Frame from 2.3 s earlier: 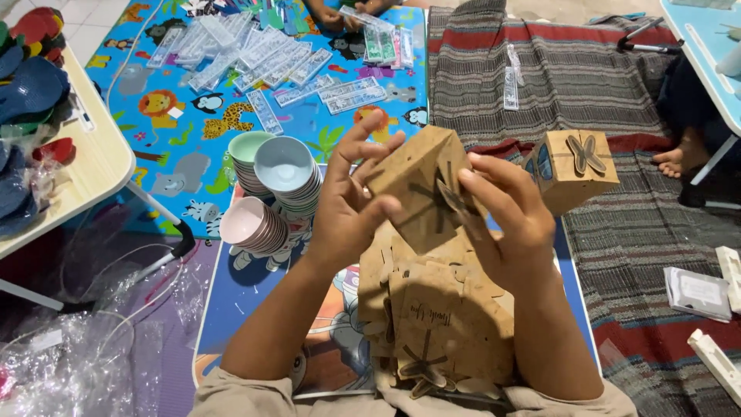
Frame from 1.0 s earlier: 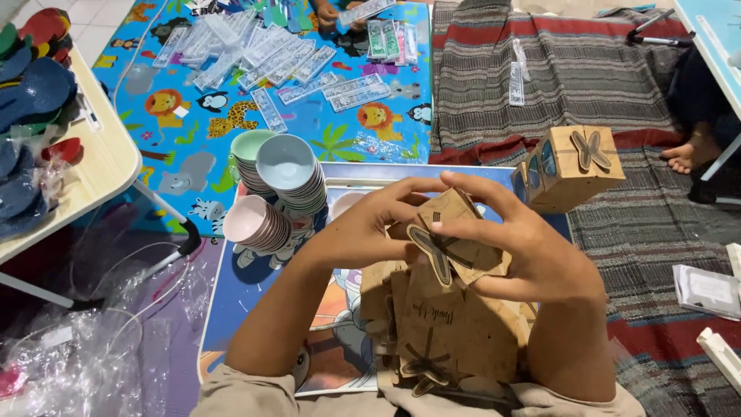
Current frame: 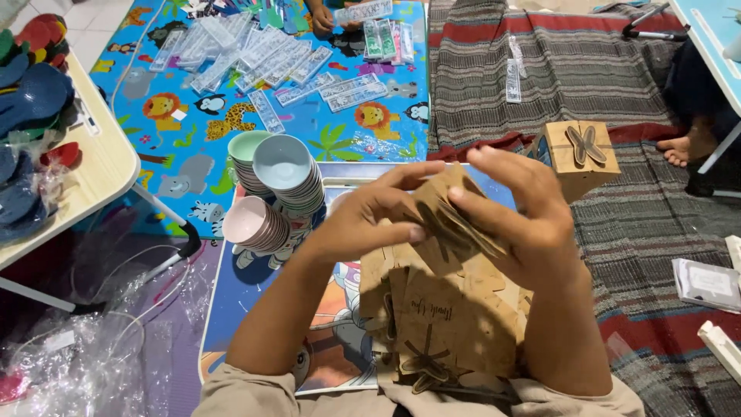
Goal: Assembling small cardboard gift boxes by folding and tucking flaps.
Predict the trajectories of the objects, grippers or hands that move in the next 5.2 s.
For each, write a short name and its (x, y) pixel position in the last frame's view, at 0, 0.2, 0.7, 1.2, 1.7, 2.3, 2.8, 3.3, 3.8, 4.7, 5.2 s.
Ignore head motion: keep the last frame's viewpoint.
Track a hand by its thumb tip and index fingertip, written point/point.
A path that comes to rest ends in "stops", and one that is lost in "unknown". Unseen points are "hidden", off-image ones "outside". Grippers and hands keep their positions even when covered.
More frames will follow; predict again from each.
brown cardboard gift box with bow: (454, 218) (462, 219) (443, 218) (442, 216) (436, 228) (455, 217) (444, 209) (440, 207) (436, 217) (448, 174) (463, 163)
left hand: (422, 232)/(436, 227) (441, 251)/(454, 235) (417, 218)/(423, 209) (421, 209)/(426, 207) (414, 191)/(432, 196) (430, 240)/(431, 219) (409, 223)/(424, 224) (405, 221)/(424, 225) (401, 211)/(416, 218) (404, 203)/(401, 173) (442, 211)/(440, 197)
right hand: (472, 226)/(453, 194) (471, 233)/(447, 205) (464, 229)/(453, 223) (454, 223)/(440, 224) (449, 309)/(466, 234) (448, 292)/(463, 236) (458, 243)/(438, 227) (468, 220)/(433, 231) (467, 225)/(444, 242) (461, 217)/(512, 133) (465, 206)/(534, 149)

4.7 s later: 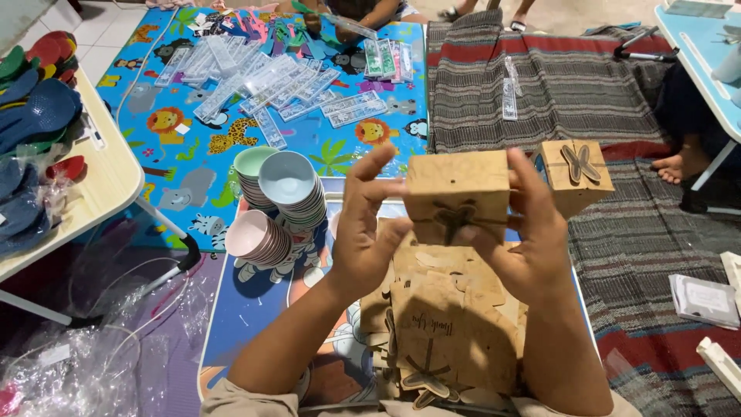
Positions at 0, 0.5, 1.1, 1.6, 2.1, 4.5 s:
brown cardboard gift box with bow: (457, 197) (471, 186) (440, 194) (435, 210) (448, 219) (488, 214)
left hand: (412, 222)/(408, 193) (447, 229)/(445, 216) (427, 220)/(421, 216) (429, 234)/(394, 159) (440, 243)/(405, 166) (9, 390)/outside
right hand: (465, 236)/(514, 156) (469, 225)/(536, 172) (452, 240)/(511, 177) (462, 247)/(485, 171) (464, 233)/(477, 172) (452, 359)/(459, 296)

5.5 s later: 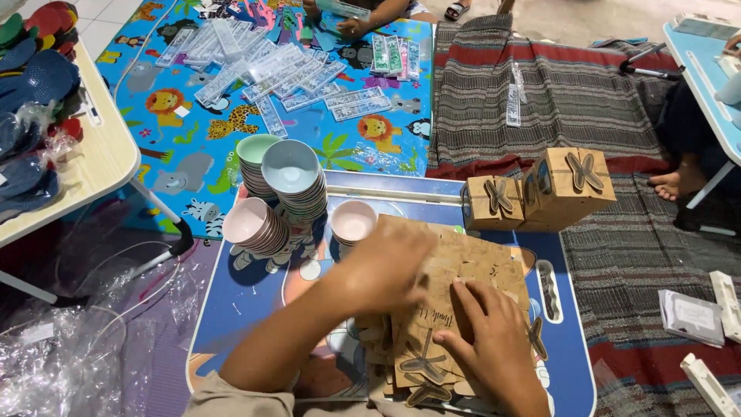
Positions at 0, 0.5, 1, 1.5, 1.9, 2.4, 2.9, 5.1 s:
brown cardboard gift box with bow: (447, 324) (444, 324) (447, 307) (442, 303) (443, 288) (464, 234) (448, 218) (459, 213)
left hand: (431, 303)/(432, 256) (447, 314)/(452, 277) (444, 269)/(445, 266) (422, 249)/(426, 246) (420, 231)/(424, 233) (460, 284)/(436, 168) (431, 238)/(408, 180) (431, 245)/(417, 179)
right hand: (434, 333)/(457, 280) (450, 321)/(468, 274) (499, 282)/(478, 255) (467, 263)/(464, 243) (488, 279)/(477, 246) (496, 256)/(484, 249) (493, 261)/(491, 246) (625, 355)/(648, 292)

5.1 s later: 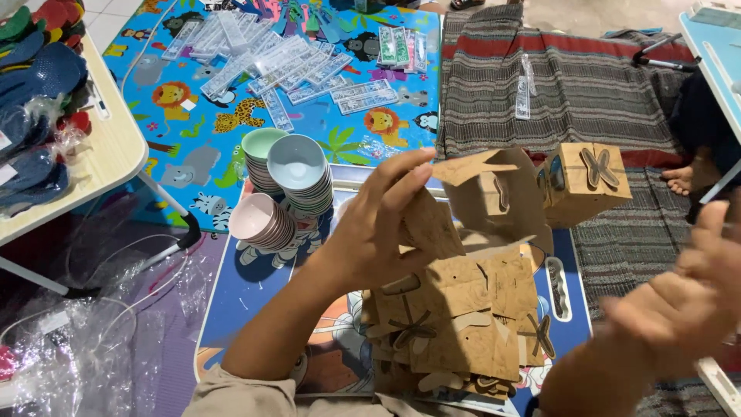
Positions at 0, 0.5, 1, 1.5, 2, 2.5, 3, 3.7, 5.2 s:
brown cardboard gift box with bow: (475, 208) (484, 231) (474, 245) (470, 242) (477, 247) (474, 255) (474, 260) (487, 243) (445, 230)
left hand: (441, 240)/(429, 174) (460, 295)/(450, 179) (444, 314)/(451, 223) (442, 258)/(452, 220) (419, 271)/(422, 254) (403, 267)/(448, 221) (443, 285)/(434, 264) (453, 264)/(353, 177) (437, 227)/(439, 200)
right hand: (643, 353)/(667, 289) (517, 290)/(600, 167) (483, 303)/(539, 200) (471, 304)/(525, 226) (480, 298)/(548, 208) (492, 307)/(558, 213) (477, 321)/(527, 235) (499, 310)/(572, 221) (452, 290)/(480, 202)

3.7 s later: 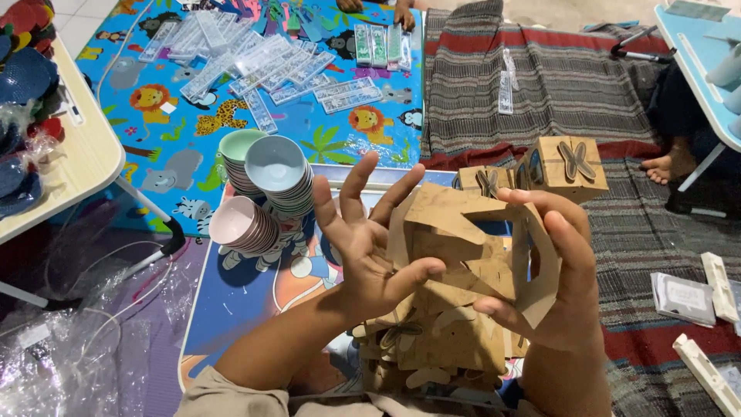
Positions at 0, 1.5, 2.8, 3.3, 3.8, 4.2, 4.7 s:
brown cardboard gift box with bow: (469, 243) (428, 230) (475, 185) (465, 181) (474, 184) (475, 190) (454, 248)
left hand: (437, 265)/(332, 180) (420, 227)/(420, 201) (428, 234)/(423, 157) (391, 223)/(401, 182) (408, 246)/(411, 194) (417, 254)/(414, 179) (424, 299)/(408, 176)
right hand: (483, 310)/(551, 219) (438, 290)/(463, 201) (472, 240)/(516, 164) (481, 258)/(529, 169) (484, 276)/(575, 188) (449, 266)/(550, 182) (448, 304)/(515, 227)

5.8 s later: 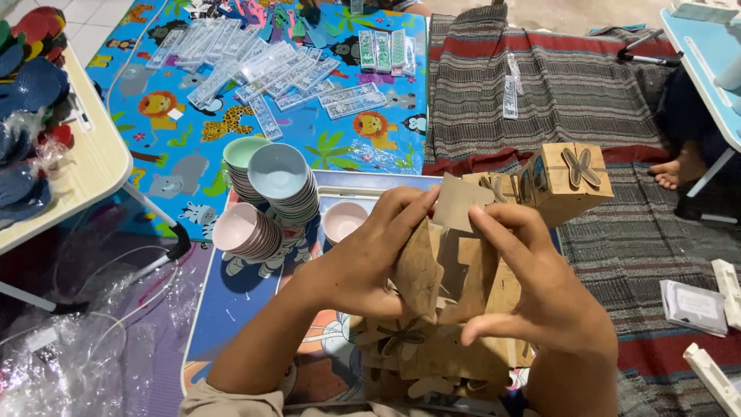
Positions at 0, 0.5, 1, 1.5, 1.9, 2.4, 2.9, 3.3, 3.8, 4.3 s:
brown cardboard gift box with bow: (452, 255) (454, 247) (450, 238) (462, 246) (469, 262) (463, 261) (456, 258) (454, 254) (448, 254) (467, 257)
left hand: (436, 320)/(438, 191) (438, 294)/(445, 204) (430, 302)/(425, 180) (420, 317)/(439, 198) (427, 314)/(441, 240) (430, 298)/(453, 271) (424, 283)/(440, 257) (431, 289)/(441, 264) (433, 288)/(446, 248) (414, 280)/(444, 249)
right hand: (463, 344)/(476, 211) (447, 310)/(471, 201) (459, 333)/(470, 233) (473, 331)/(482, 235) (483, 338)/(489, 264) (463, 315)/(480, 268) (453, 332)/(457, 267) (454, 326)/(454, 263) (447, 333)/(453, 248) (481, 349)/(502, 257)

